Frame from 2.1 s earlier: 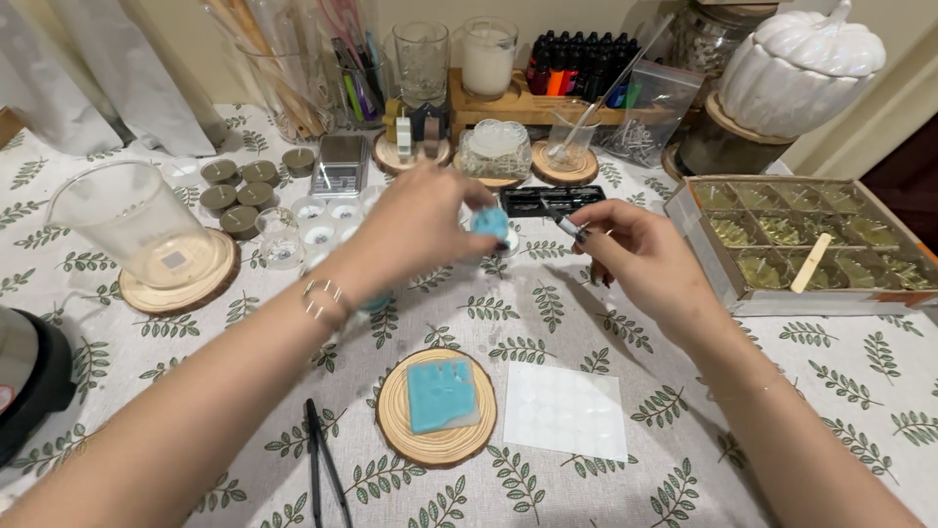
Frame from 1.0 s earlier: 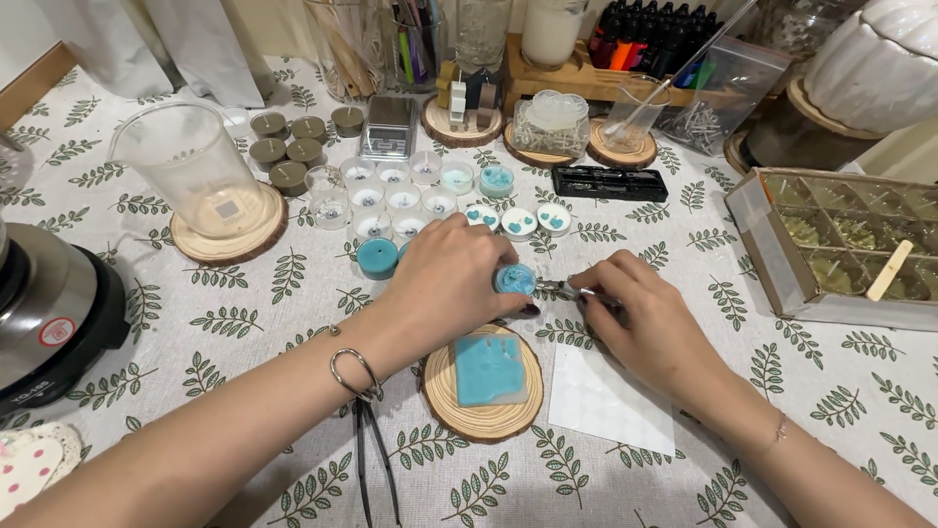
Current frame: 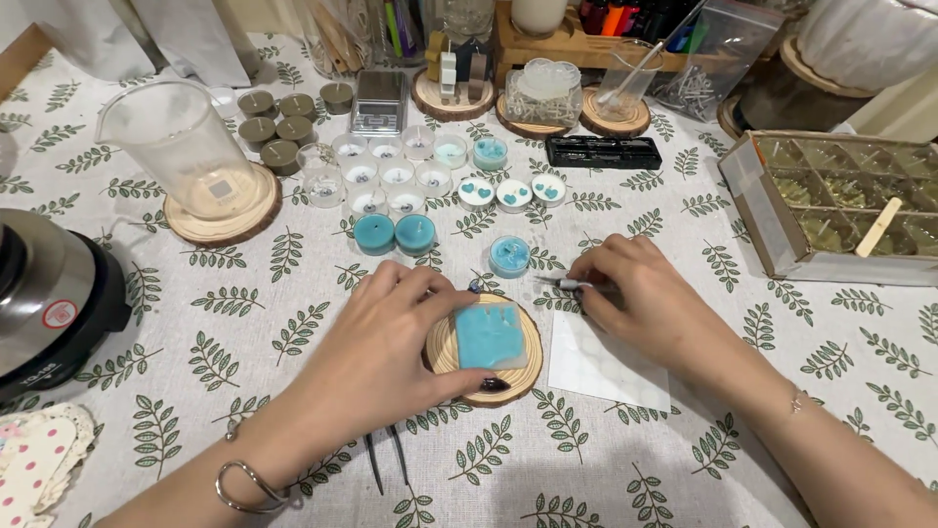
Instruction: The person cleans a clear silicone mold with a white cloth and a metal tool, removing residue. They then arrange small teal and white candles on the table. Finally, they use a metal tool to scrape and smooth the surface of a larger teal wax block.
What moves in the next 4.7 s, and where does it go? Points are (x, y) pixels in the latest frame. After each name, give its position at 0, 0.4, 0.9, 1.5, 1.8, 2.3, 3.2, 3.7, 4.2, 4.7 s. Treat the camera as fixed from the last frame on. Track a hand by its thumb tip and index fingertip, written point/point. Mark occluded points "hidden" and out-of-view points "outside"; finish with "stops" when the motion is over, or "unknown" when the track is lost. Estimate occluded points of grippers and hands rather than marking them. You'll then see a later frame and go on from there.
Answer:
square silicone mold with teal wax: (490, 336) (500, 337) (511, 333) (504, 314) (501, 317) (496, 316) (506, 343) (496, 358) stops
left hand: (477, 388)/(472, 296) (486, 386)/(484, 300) (498, 383)/(507, 284) (499, 353)/(515, 307) (497, 353)/(518, 316) (491, 346)/(512, 315) (485, 312)/(504, 317) (490, 329)/(501, 323) (495, 326)/(501, 324) (496, 324)/(504, 323)
right hand: (584, 295)/(579, 277) (570, 299)/(546, 292) (569, 311)/(543, 315) (568, 315)/(538, 313) (567, 314)/(540, 317) (564, 312)/(537, 318) (552, 320)/(527, 317) (541, 329)/(520, 333) stops

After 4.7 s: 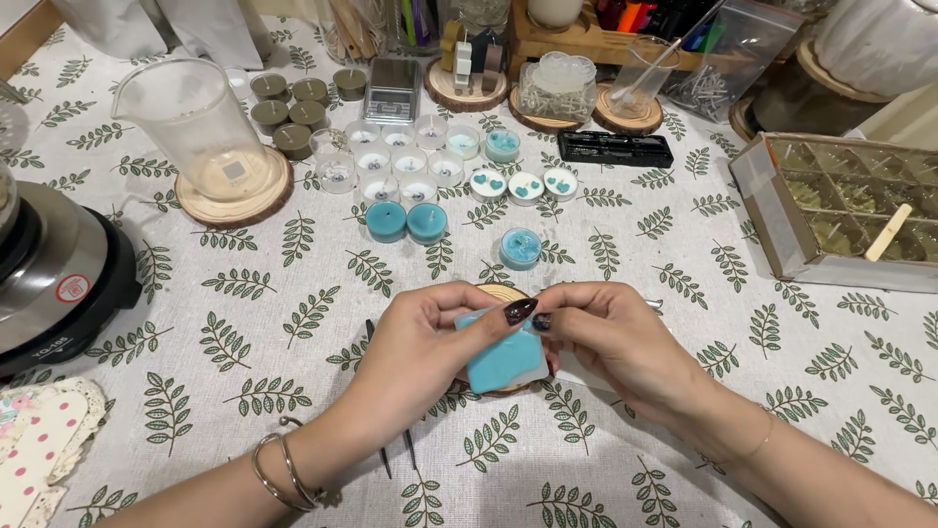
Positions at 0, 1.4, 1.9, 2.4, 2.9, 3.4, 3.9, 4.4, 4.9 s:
square silicone mold with teal wax: (504, 351) (511, 334) (503, 343) (492, 325) (495, 327) (509, 333) (507, 312) (509, 317) (510, 330)
left hand: (508, 317)/(514, 316) (488, 292)/(513, 318) (494, 311)/(501, 279) (518, 343)/(512, 274) (524, 357)/(522, 282) (523, 332)/(523, 297) (485, 294)/(516, 299) (486, 293)/(519, 300) (485, 297)/(513, 316)
right hand: (549, 322)/(530, 327) (554, 312)/(531, 312) (559, 309)/(531, 318) (561, 321)/(536, 322) (568, 326)/(544, 329) (565, 303)/(540, 309) (554, 309)/(544, 259) (563, 303)/(541, 271) (560, 309)/(532, 302)

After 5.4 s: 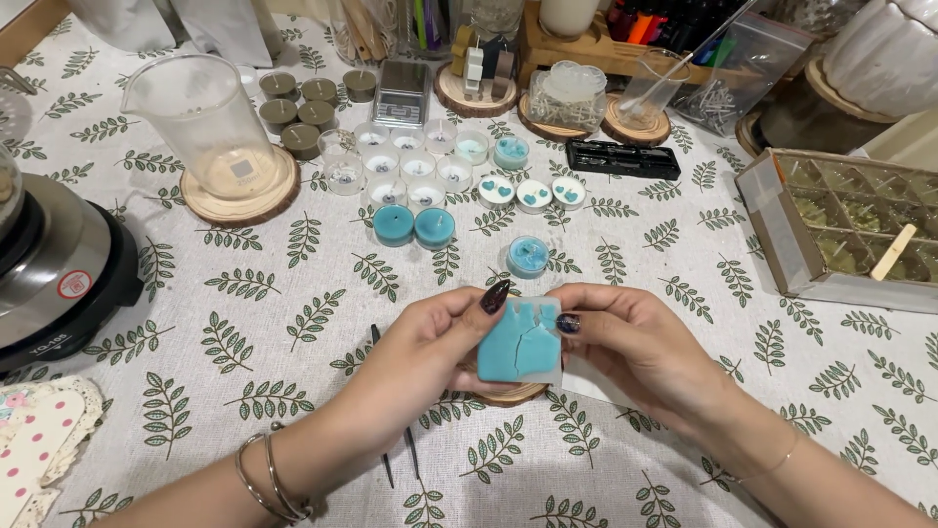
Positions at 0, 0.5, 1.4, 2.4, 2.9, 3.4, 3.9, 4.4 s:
square silicone mold with teal wax: (519, 340) (519, 337) (517, 336) (514, 356) (513, 320) (511, 307) (490, 299) (480, 319)
left hand: (495, 301)/(522, 328) (491, 305)/(516, 328) (507, 316)/(521, 328) (508, 318)/(526, 340) (492, 303)/(517, 302) (494, 320)/(513, 290) (453, 282)/(495, 286) (458, 285)/(490, 304)
right hand: (569, 316)/(541, 313) (569, 315)/(545, 310) (572, 318)/(545, 318) (575, 344)/(544, 338) (564, 320)/(551, 274) (562, 318)/(545, 272) (604, 302)/(596, 289) (610, 294)/(604, 275)

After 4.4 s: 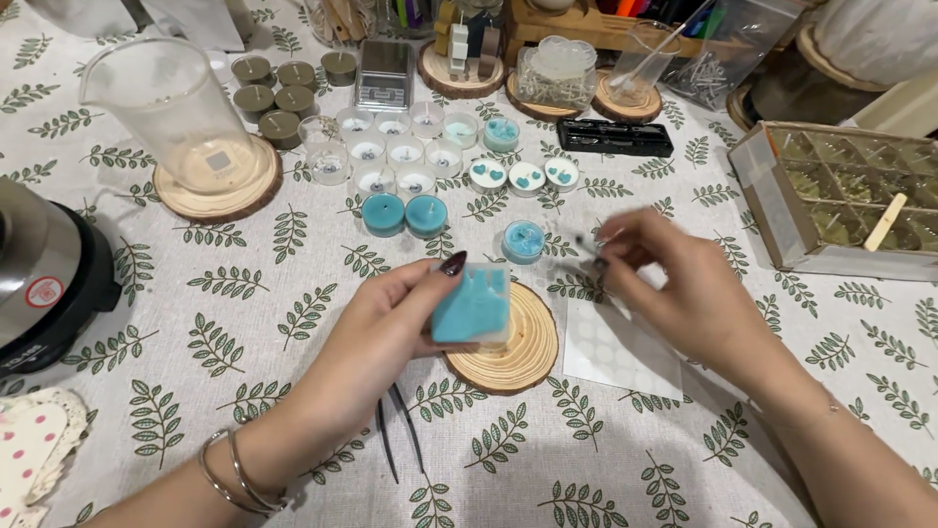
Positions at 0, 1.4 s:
left hand: (447, 272)/(481, 289) (462, 285)/(487, 304)

